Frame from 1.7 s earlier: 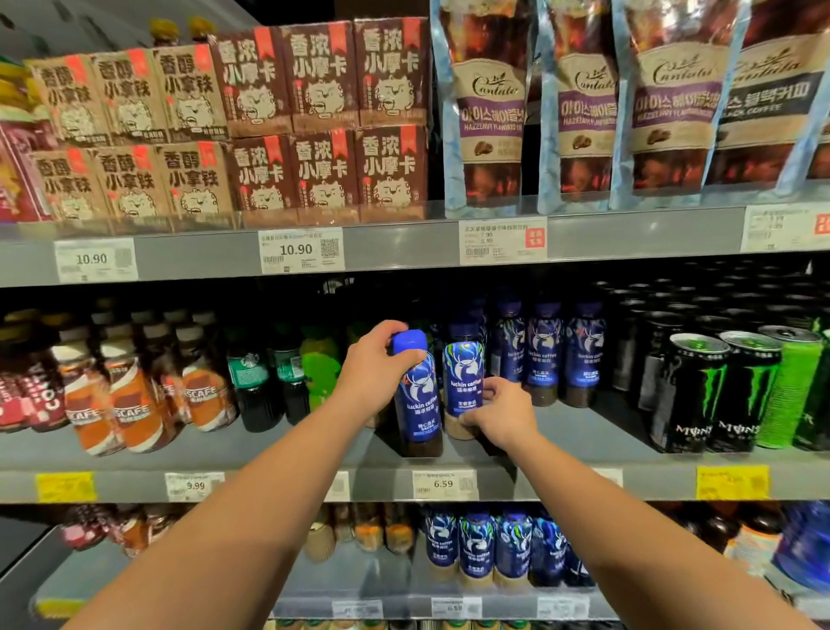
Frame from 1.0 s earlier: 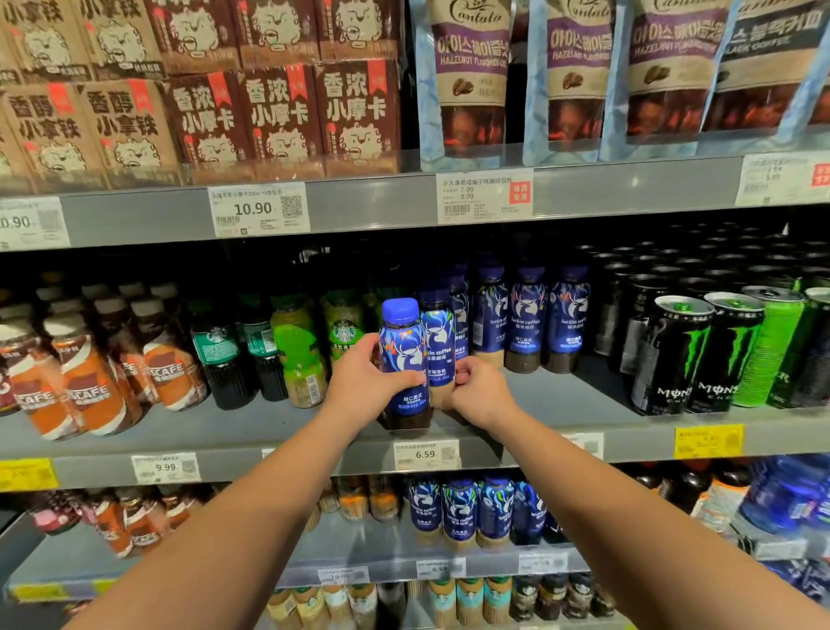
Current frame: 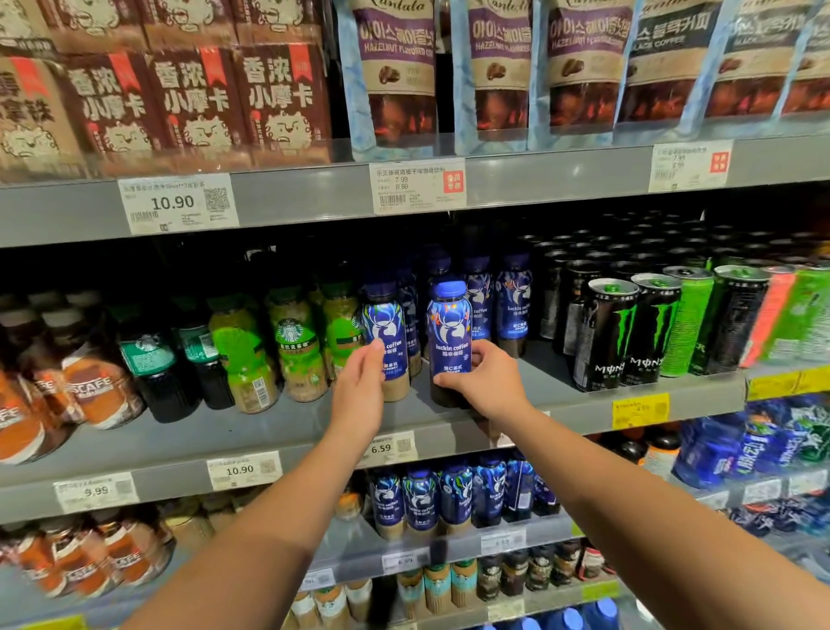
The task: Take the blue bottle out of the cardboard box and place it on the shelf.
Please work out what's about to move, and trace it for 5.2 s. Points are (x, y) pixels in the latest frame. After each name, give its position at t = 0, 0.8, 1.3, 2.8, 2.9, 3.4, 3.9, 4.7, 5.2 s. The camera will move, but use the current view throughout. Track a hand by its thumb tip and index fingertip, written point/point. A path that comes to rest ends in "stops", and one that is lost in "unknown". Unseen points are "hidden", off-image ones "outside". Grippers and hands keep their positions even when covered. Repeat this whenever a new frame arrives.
blue dark-coffee bottle: (450, 343) (447, 328) (442, 326) hidden hidden hidden hidden hidden hidden
left hand: (374, 340)/(389, 348) (365, 338)/(381, 350) (371, 342)/(384, 353) outside outside outside outside outside outside
right hand: (433, 380)/(453, 356) (442, 374)/(456, 353) (439, 368)/(461, 356) outside outside outside outside outside outside

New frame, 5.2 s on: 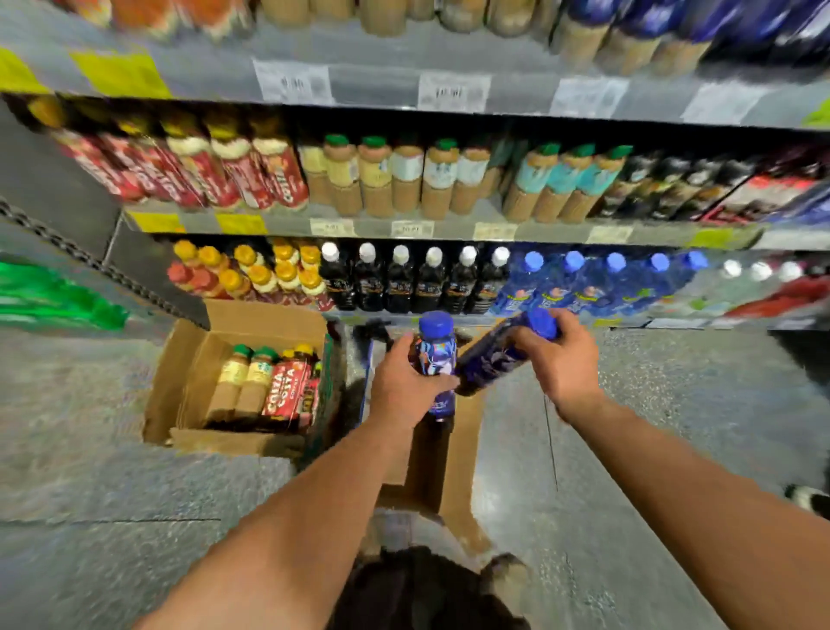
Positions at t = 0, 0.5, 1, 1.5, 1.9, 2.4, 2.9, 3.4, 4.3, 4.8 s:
blue dark-coffee bottle: (437, 364) (664, 291) hidden hidden hidden hidden hidden outside outside outside
blue dark-coffee bottle: (503, 351) outside hidden hidden hidden hidden outside outside outside outside
left hand: (460, 383)/(428, 347) (690, 301)/(665, 196) unknown
right hand: (509, 333)/(525, 327) outside unknown

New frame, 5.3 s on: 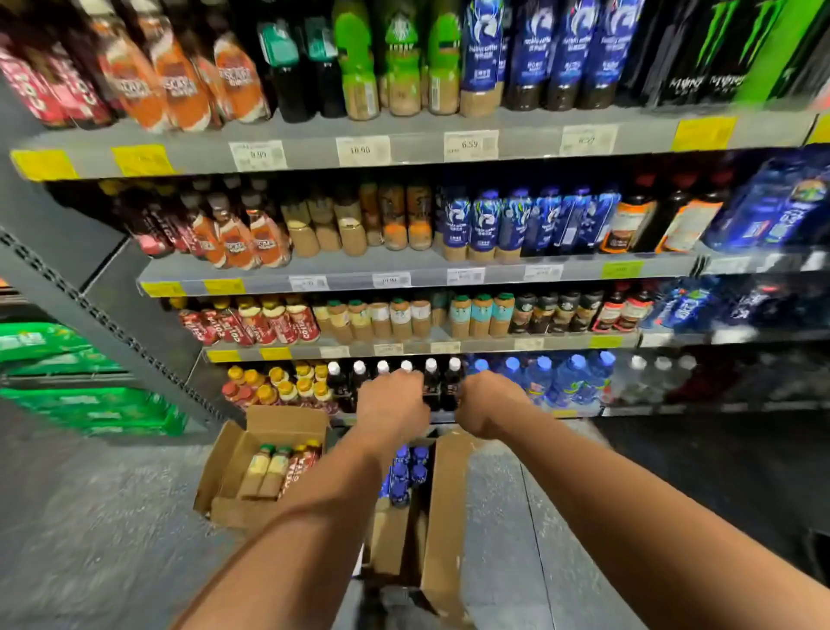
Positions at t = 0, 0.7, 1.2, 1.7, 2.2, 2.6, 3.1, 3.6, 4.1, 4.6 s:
blue latte bottle: (386, 486) (386, 486) (386, 486) (380, 482) (383, 483) (381, 494) (381, 438) (357, 300) (322, 203) (382, 145)
blue latte bottle: (398, 491) (398, 491) (398, 491) (401, 505) (402, 505) (408, 504) (416, 447) (402, 306) (372, 211) (430, 151)
left hand: (420, 398)/(414, 388) (381, 495)/(380, 492) (389, 514)/(388, 504) (381, 508)/(378, 500) (388, 504)/(381, 502) (396, 520)/(390, 522) (398, 470)/(393, 462) (379, 346)/(374, 330) (353, 260)/(343, 239) (403, 209)/(397, 182)
right hand: (464, 407)/(466, 399) (422, 510)/(429, 506) (416, 520)/(420, 509) (401, 518)/(407, 508) (394, 511)/(403, 501) (395, 524)/(407, 509) (406, 472)/(417, 459) (385, 337)/(396, 328) (362, 246)/(374, 236) (418, 194)/(430, 179)

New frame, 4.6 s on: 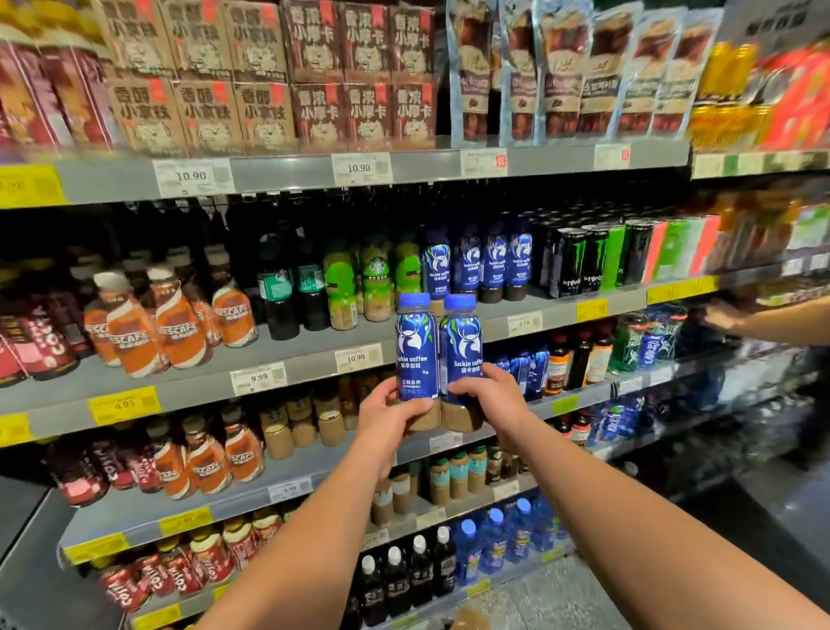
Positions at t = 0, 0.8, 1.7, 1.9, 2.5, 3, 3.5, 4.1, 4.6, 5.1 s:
blue latte bottle: (416, 360) (434, 270) (426, 280) (426, 281) (432, 280) stops
blue latte bottle: (460, 361) (472, 262) (455, 276) (455, 276) (460, 275) (463, 274) (465, 267) stops
left hand: (433, 404)/(415, 378) (453, 303)/(441, 285) (442, 313)/(425, 295) (443, 314)/(424, 296) (451, 313)/(430, 296) (449, 317)/(424, 298) (423, 388)/(414, 379) (417, 541)/(404, 535) outside outside
right hand: (447, 391)/(451, 376) (466, 282)/(475, 270) (449, 299)/(456, 286) (449, 300)/(457, 287) (455, 300)/(459, 288) (460, 303)/(468, 285) (458, 387)/(459, 380) (441, 541)/(438, 529) outside outside

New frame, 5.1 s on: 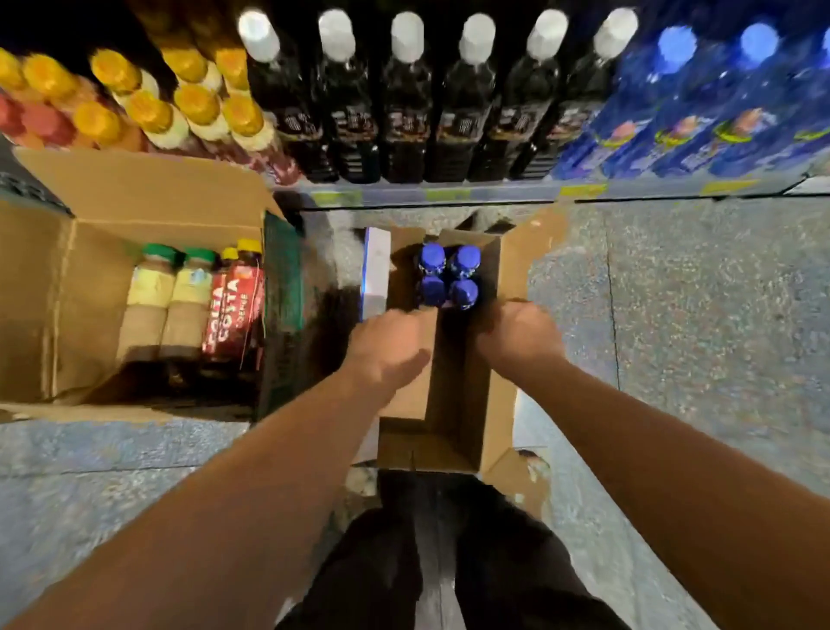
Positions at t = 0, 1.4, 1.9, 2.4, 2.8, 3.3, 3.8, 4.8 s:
blue dark-coffee bottle: (432, 292) (682, 82) hidden hidden hidden hidden hidden hidden
left hand: (423, 343)/(419, 327) outside unknown

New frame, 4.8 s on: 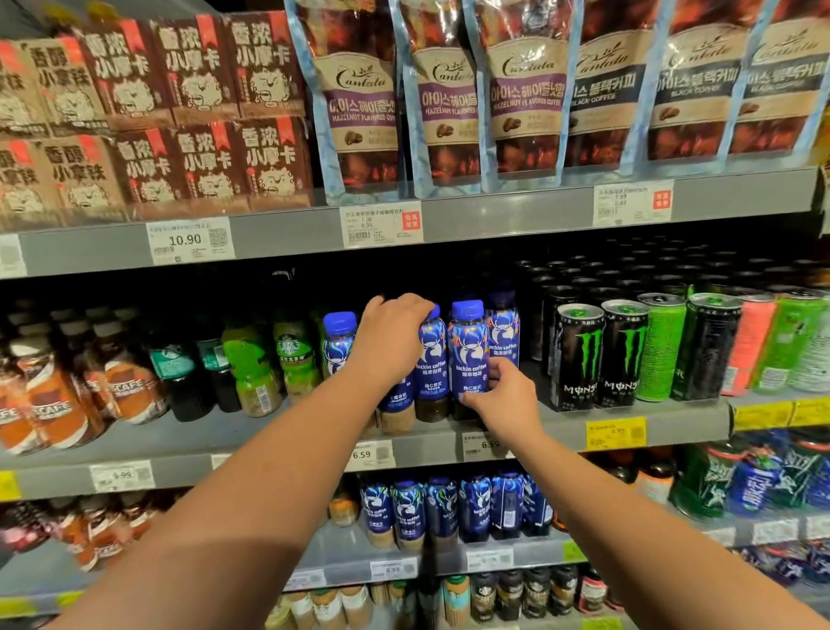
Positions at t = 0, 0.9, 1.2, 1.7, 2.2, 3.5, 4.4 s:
left hand: (407, 320)/(431, 293) (440, 319)/(429, 289) (437, 330)/(432, 295) (350, 461)/(358, 423) outside outside outside
right hand: (458, 401)/(476, 367) (462, 407)/(478, 375) (462, 408)/(479, 382) (398, 459)/(415, 446) outside outside outside

